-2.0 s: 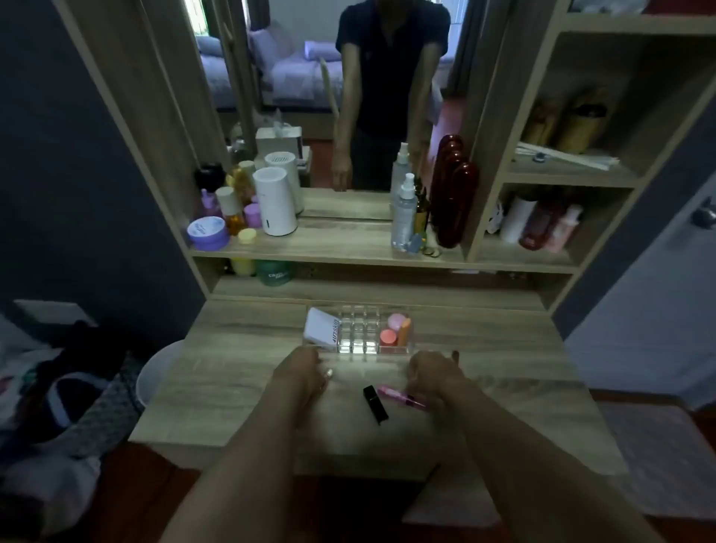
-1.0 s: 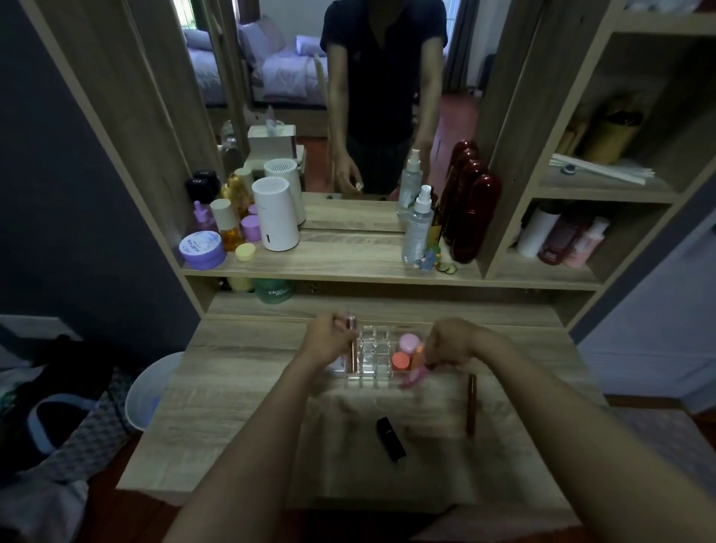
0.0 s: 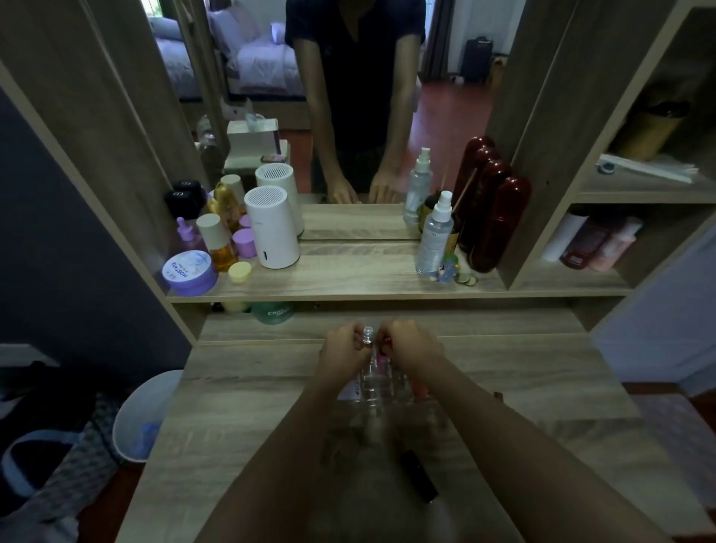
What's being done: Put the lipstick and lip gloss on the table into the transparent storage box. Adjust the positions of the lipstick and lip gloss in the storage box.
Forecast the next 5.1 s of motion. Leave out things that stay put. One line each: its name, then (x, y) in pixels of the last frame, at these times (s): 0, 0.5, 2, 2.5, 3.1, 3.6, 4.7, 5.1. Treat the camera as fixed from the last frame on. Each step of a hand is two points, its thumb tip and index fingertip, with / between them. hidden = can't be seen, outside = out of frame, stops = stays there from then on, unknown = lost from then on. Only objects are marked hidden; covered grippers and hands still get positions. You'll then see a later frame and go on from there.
slim reddish-brown lip gloss: (499, 400) hidden (427, 331) (401, 346) stops
slim black lipstick: (297, 480) (297, 480) (297, 480) (297, 480) (297, 480) (297, 480) (336, 472) (357, 383)
square black lipstick: (418, 476) (418, 476) (418, 476) (418, 476) (418, 476) (418, 476) (421, 444) (402, 388)
left hand: (367, 350)/(369, 343) (363, 345)/(364, 335) (314, 427)/(297, 418) (323, 411)/(317, 401) (317, 399)/(315, 400) (303, 404)/(303, 405) (341, 441)/(325, 447) (356, 370)/(351, 356)
right hand: (386, 346)/(381, 341) (397, 340)/(394, 323) (434, 324)/(432, 311) (413, 343)/(405, 340) (398, 346)/(395, 339) (426, 350)/(413, 322) (420, 451)/(408, 427) (402, 386)/(417, 389)

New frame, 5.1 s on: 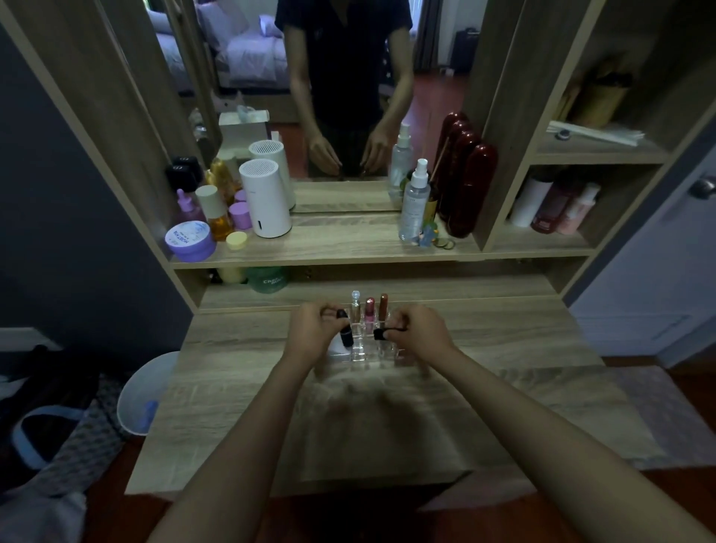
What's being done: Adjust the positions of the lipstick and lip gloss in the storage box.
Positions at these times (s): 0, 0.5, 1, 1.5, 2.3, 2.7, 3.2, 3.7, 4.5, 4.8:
slim black lipstick: (345, 328) (356, 318) (355, 320) stops
square black lipstick: (385, 334) (374, 323) (370, 325) stops
left hand: (344, 322)/(340, 311) (356, 316)/(356, 300) (356, 319)/(360, 305) (352, 326)/(360, 313) (350, 301)/(350, 303) (374, 307)/(374, 296) (376, 298)/(377, 297) (375, 301)/(375, 292) (356, 329)/(354, 318) (354, 327)/(354, 318)
right hand: (386, 334)/(397, 332) (381, 314)/(372, 316) (376, 321)/(371, 316) (376, 324)/(367, 317) (384, 291)/(378, 285) (387, 302)/(380, 299) (390, 296)/(384, 294) (390, 301)/(384, 292) (376, 322)/(374, 317) (378, 315)/(372, 316)

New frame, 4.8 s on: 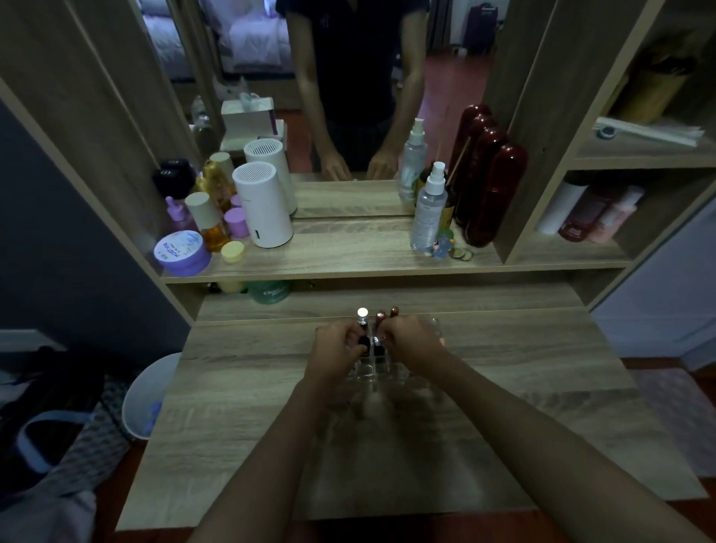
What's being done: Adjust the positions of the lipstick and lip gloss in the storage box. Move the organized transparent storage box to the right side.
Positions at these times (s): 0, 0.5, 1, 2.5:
transparent storage box: (377, 356) (377, 356) (379, 355) (476, 353)
silver-capped lip gloss: (364, 320) (364, 320) (364, 320) (478, 319)
pink lip gloss: (380, 321) (380, 321) (380, 321) (486, 323)
slim reddish-brown lip gloss: (394, 315) (394, 315) (394, 315) (506, 321)
slim black lipstick: (364, 345) (364, 342) (364, 342) (468, 340)
square black lipstick: (379, 347) (379, 345) (379, 345) (485, 343)
left hand: (361, 347)/(361, 336) (339, 333)/(335, 329) (301, 371)/(311, 374) (413, 370)/(423, 374)
right hand: (387, 333)/(380, 333) (400, 328)/(398, 327) (456, 354)/(452, 368) (550, 359)/(550, 368)

